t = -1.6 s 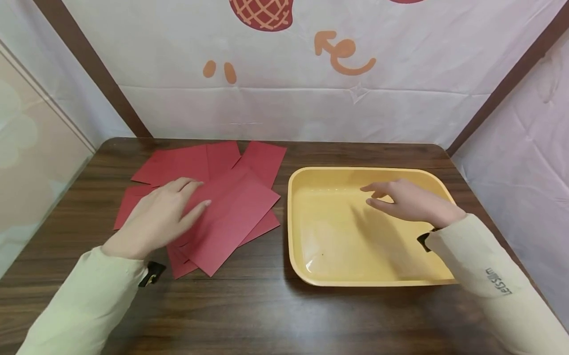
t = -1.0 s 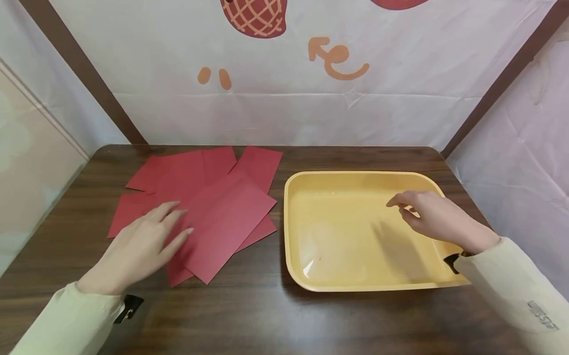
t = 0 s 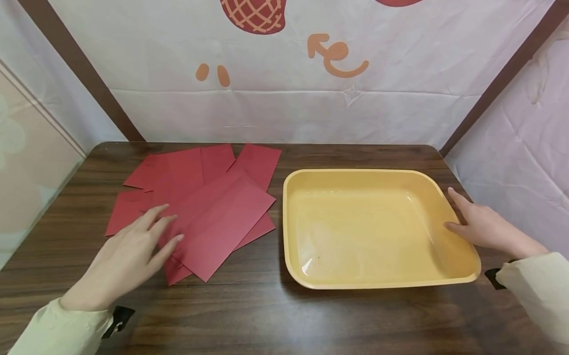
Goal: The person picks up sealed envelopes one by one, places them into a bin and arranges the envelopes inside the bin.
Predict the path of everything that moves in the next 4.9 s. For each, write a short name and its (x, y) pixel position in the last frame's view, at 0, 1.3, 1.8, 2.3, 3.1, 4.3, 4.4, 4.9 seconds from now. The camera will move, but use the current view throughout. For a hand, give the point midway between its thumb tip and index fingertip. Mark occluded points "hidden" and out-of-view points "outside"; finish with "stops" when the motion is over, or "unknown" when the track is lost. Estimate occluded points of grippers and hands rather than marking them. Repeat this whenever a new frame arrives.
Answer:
red envelope: (228, 226) (228, 226) (228, 226) (227, 225) (226, 227) (220, 233) stops
left hand: (167, 231) (174, 238) (179, 245) (183, 249) (180, 248) (174, 239) (175, 235) (168, 241)
right hand: (433, 206) (434, 219) stops

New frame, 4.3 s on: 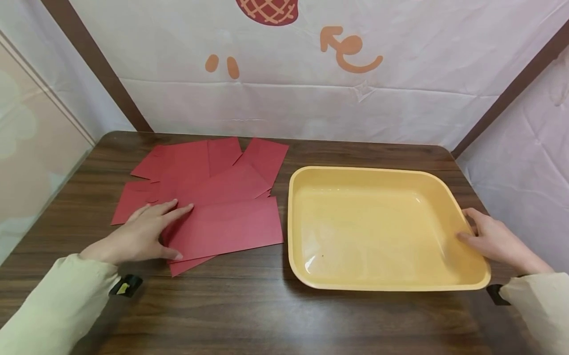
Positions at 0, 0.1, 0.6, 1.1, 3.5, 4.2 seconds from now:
red envelope: (225, 228) (225, 228) (224, 227) (221, 230) (226, 205) (265, 211)
left hand: (179, 232) (181, 228) (174, 233) (175, 235) (164, 199) (203, 201)

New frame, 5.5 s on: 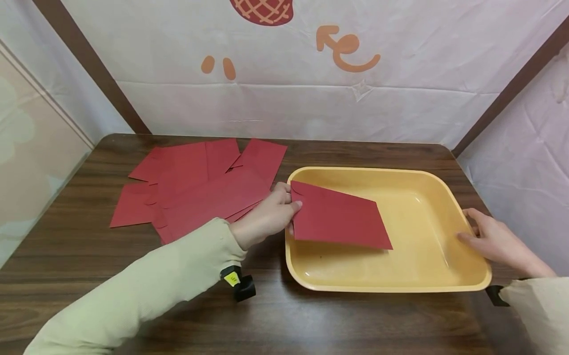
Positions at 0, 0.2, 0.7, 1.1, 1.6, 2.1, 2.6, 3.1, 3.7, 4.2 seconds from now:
red envelope: (339, 216) (341, 216) (359, 219) (359, 224) (361, 230) stops
left hand: (289, 199) (296, 199) (310, 193) (305, 203) (305, 221) (303, 225) (304, 216) (296, 203) (230, 199) (201, 199)

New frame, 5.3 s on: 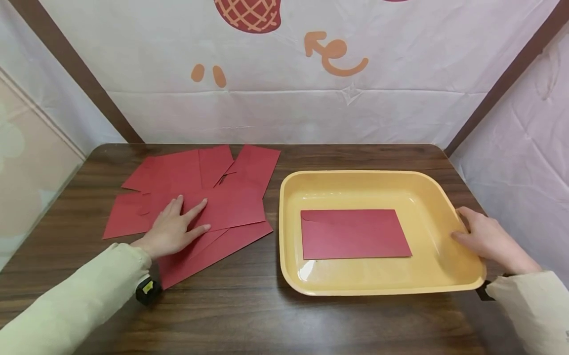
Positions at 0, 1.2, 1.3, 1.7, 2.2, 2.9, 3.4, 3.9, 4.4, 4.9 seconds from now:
red envelope: (211, 210) (208, 211) (208, 211) (210, 212) (211, 212) (210, 209) (209, 190) (244, 198) (276, 202) (315, 207)
left hand: (196, 215) (169, 205) (169, 207) (171, 210) (162, 207) (148, 197) (149, 190) (179, 186) (212, 191) (254, 190)

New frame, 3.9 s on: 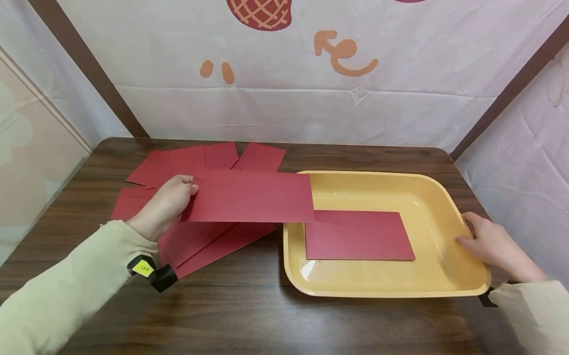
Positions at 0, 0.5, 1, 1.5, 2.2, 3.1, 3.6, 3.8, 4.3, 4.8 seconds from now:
red envelope: (250, 196) (282, 202) (321, 207) (347, 221) (361, 226) (358, 234) stops
left hand: (185, 182) (219, 188) (261, 188) (293, 196) (306, 206) (298, 215) (300, 218) (300, 217) (300, 224) (300, 209)

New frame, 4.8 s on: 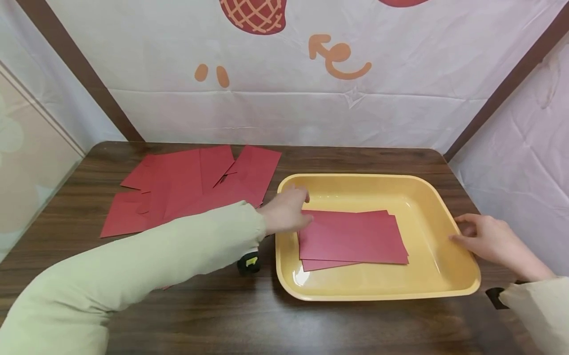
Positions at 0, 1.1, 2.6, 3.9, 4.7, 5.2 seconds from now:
red envelope: (205, 215) (205, 215) (218, 228) (218, 227) (217, 221) (208, 202)
left hand: (296, 211) (171, 236) (178, 219) (176, 220) (164, 202) (143, 182)

